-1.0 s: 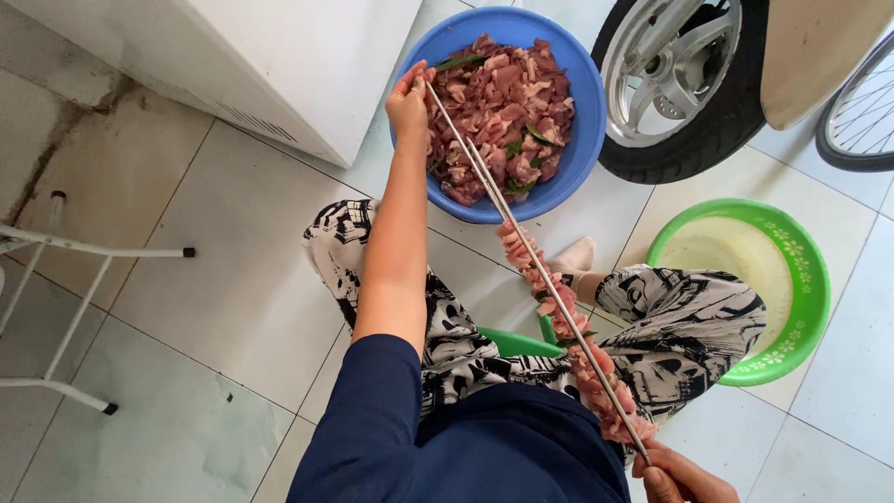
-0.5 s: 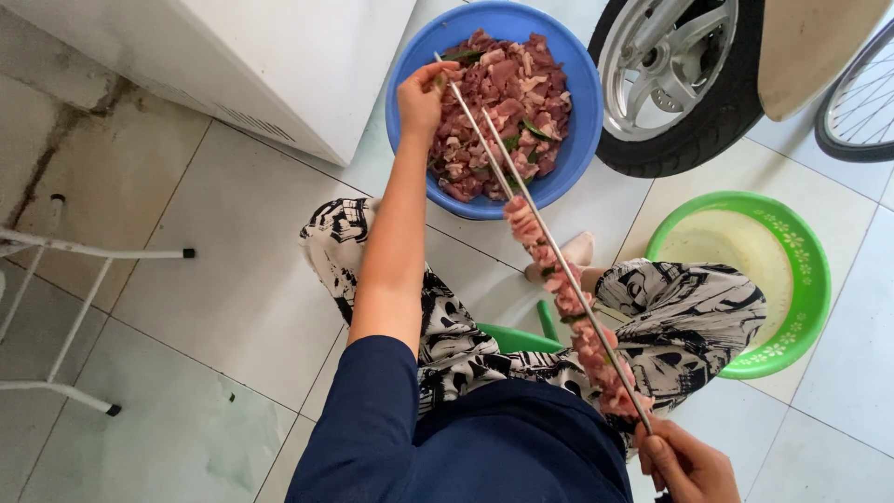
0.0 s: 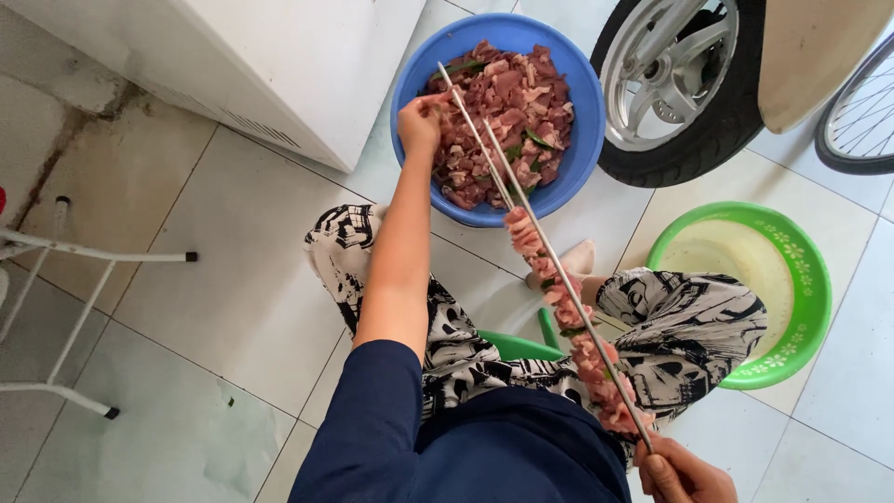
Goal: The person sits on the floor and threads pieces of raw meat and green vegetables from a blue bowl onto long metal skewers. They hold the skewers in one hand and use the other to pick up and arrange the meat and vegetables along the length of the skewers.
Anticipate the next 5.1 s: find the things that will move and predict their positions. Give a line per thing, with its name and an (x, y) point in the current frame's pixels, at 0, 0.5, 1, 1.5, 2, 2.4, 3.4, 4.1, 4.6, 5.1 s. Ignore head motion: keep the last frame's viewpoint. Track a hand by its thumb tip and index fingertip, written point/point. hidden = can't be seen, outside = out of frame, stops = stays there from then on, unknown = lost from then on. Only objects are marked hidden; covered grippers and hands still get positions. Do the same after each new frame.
long pronged metal skewer with meat: (553, 272) (548, 288) (551, 278) (547, 288) (564, 238) (559, 213) (559, 253) (557, 253) (552, 258) (549, 274)
pink slice of raw meat: (437, 101) (427, 90) (454, 111) (429, 102) (500, 101) (518, 119) (527, 187) (528, 190) (520, 196) (509, 213)
long green vegetable strip: (462, 66) (462, 66) (462, 66) (462, 66) (462, 66) (462, 66) (450, 79) (448, 73) (452, 82) (437, 79)
left hand: (437, 104)/(440, 97) (423, 94)/(428, 72) (438, 92)/(461, 101) (416, 84)/(430, 82) (495, 101)/(509, 95) (484, 122)/(507, 98) (451, 114)/(446, 92) (455, 94)/(438, 86) (454, 95)/(445, 81) (444, 81)/(448, 72)
right hand: (650, 455)/(642, 456) (651, 466)/(645, 473) (649, 456)/(640, 456) (653, 465)/(643, 461) (641, 376)/(629, 390) (630, 336)/(614, 346) (642, 426)/(629, 427) (642, 428)/(633, 431) (640, 431)/(632, 436) (645, 441)/(639, 441)

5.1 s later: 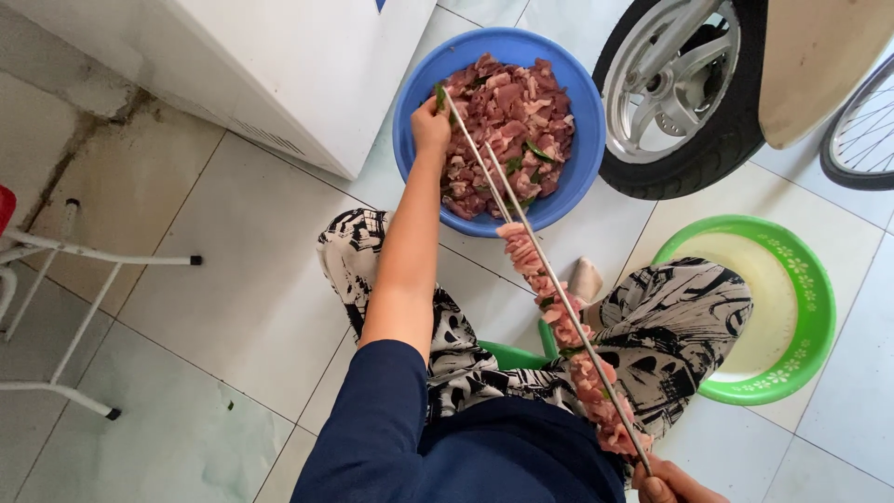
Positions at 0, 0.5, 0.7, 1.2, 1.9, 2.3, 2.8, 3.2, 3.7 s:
long pronged metal skewer with meat: (550, 291) (551, 295) (553, 291) (549, 295) (587, 284) (580, 280) (548, 292) (564, 283) (594, 278)
pink slice of raw meat: (511, 229) (509, 236) (511, 230) (507, 236) (559, 217) (551, 216) (509, 230) (529, 215) (563, 212)
long green vegetable strip: (440, 96) (443, 99) (447, 104) (441, 101) (530, 100) (515, 96) (462, 122) (488, 102) (545, 134)
small piece of raw meat: hidden hidden hidden hidden hidden (473, 84) (442, 90) (482, 89) (540, 124)
left hand: (448, 97)/(452, 89) (438, 95)/(445, 86) (439, 96)/(449, 84) (434, 102)/(444, 91) (502, 110)/(495, 89) (475, 90)/(473, 83) (437, 90)/(446, 81) (477, 98)/(488, 84) (502, 132)/(488, 125)
right hand: (648, 464)/(641, 464) (649, 468)/(642, 470) (649, 470)/(641, 473) (650, 476)/(641, 473) (657, 469)/(646, 474) (657, 469)/(647, 472) (643, 474)/(636, 479) (650, 469)/(642, 473) (665, 470)/(651, 472)

